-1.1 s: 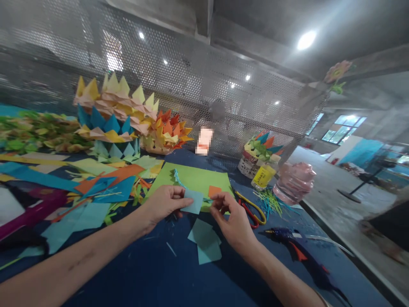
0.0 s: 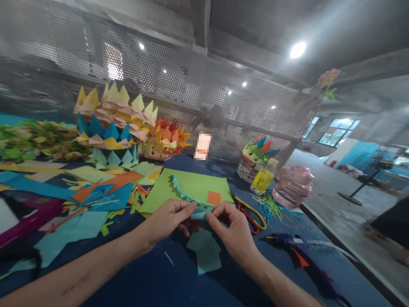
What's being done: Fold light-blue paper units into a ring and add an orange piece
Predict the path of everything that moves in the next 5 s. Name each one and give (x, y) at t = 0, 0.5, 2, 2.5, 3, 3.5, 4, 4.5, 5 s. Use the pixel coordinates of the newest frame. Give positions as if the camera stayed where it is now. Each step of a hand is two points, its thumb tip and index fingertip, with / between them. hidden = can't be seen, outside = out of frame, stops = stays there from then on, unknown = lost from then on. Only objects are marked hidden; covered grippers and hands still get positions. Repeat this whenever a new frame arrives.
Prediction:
left hand: (205, 203)/(205, 219) (206, 217)/(203, 221) (199, 223)/(191, 231) (200, 217)/(192, 226) (203, 219)/(192, 227) (202, 217)/(189, 223) (203, 206)/(200, 215) (204, 211)/(201, 206) (202, 219)/(200, 209)
right hand: (208, 214)/(213, 221) (207, 214)/(212, 221) (201, 226)/(210, 233) (206, 214)/(206, 214) (202, 220)/(214, 230) (206, 216)/(211, 226) (211, 210)/(209, 221) (211, 212)/(210, 223) (201, 226)/(196, 224)

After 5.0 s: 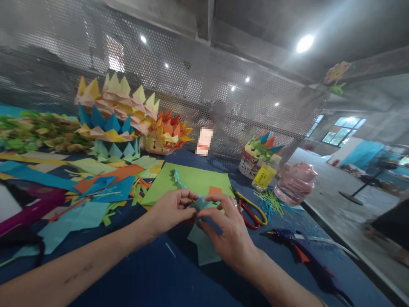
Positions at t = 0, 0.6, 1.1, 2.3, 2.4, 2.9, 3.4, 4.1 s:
light-blue paper square: (200, 205) (202, 204) (201, 205) (205, 205) (204, 204) (202, 220) (203, 218) (202, 221)
left hand: (203, 213)/(202, 203) (204, 214)/(204, 202) (205, 217)/(204, 203) (205, 213)/(200, 215) (205, 210)/(200, 212) (204, 215)/(202, 212) (207, 212)/(199, 218) (208, 208)/(201, 218)
right hand: (203, 219)/(197, 217) (208, 210)/(209, 214) (207, 213)/(209, 217) (206, 213)/(213, 197) (204, 213)/(211, 195) (204, 211)/(205, 213) (208, 212)/(204, 205) (211, 213)/(201, 212)

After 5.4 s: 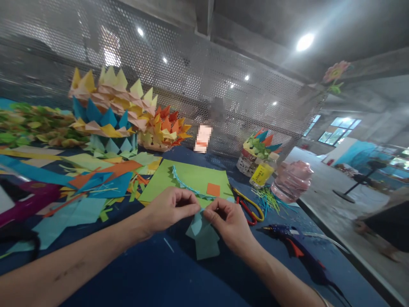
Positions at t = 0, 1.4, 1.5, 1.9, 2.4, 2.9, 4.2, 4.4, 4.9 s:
light-blue paper square: (199, 220) (204, 203) (203, 204) (204, 202) (205, 197) (205, 195) (207, 199) (206, 200) (202, 200)
left hand: (204, 210)/(198, 214) (201, 207)/(201, 205) (200, 207)/(202, 205) (201, 211)/(204, 209) (201, 205)/(201, 202) (202, 203)/(200, 206) (205, 207)/(200, 197) (205, 203)/(200, 192) (206, 206)/(200, 203)
right hand: (204, 211)/(208, 219) (210, 201)/(213, 201) (211, 202)/(211, 202) (210, 202)/(209, 199) (205, 207)/(210, 200) (205, 207)/(207, 205) (206, 205)/(214, 196) (206, 205)/(213, 195) (202, 209)/(204, 209)

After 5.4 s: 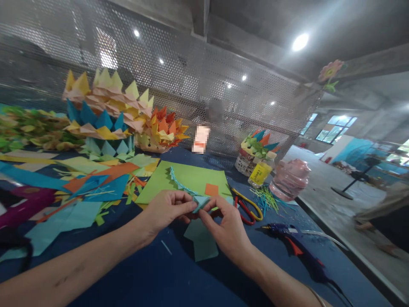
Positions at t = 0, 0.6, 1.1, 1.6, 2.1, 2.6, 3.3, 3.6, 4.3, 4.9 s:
left hand: (202, 204)/(197, 209) (203, 208)/(198, 211) (201, 210)/(198, 204) (201, 214)/(197, 204) (200, 206)/(194, 194) (198, 197)/(194, 193) (197, 210)/(195, 194) (196, 213)/(195, 194) (207, 204)/(201, 206) (208, 213)/(200, 210)
right hand: (201, 210)/(204, 215) (204, 208)/(209, 217) (202, 210)/(208, 214) (201, 209)/(212, 199) (199, 210)/(208, 199) (201, 216)/(196, 210) (198, 215)/(194, 210) (197, 216)/(194, 214) (199, 211)/(206, 207) (202, 209)/(206, 206)

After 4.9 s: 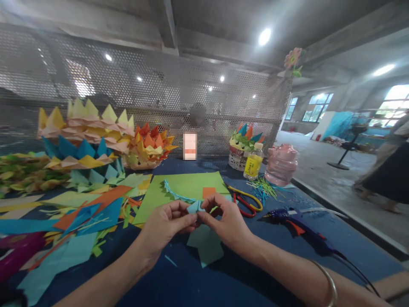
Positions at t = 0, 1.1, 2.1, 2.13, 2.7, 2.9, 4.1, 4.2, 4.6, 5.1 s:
right hand: (199, 212)/(202, 209) (198, 218)/(206, 204) (201, 209)/(195, 205) (201, 209)/(195, 205) (198, 215)/(198, 216) (199, 211)/(200, 213) (199, 213)/(196, 214) (199, 213)/(196, 216) (199, 214)/(193, 218) (200, 216)/(192, 220)

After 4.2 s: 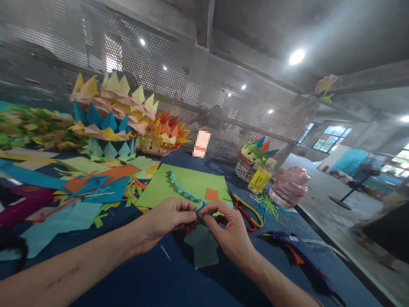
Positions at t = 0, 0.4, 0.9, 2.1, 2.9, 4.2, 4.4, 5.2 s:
left hand: (205, 217)/(201, 222) (203, 216)/(201, 219) (207, 210)/(200, 220) (198, 216)/(193, 219) (200, 215)/(198, 206) (202, 221)/(199, 223) (204, 219)/(197, 224) (204, 215)/(200, 218)
right hand: (204, 215)/(200, 216) (204, 216)/(198, 218) (206, 218)/(198, 220) (208, 206)/(207, 198) (203, 220)/(193, 210) (201, 216)/(203, 215) (201, 215)/(202, 215) (205, 215)/(199, 213)

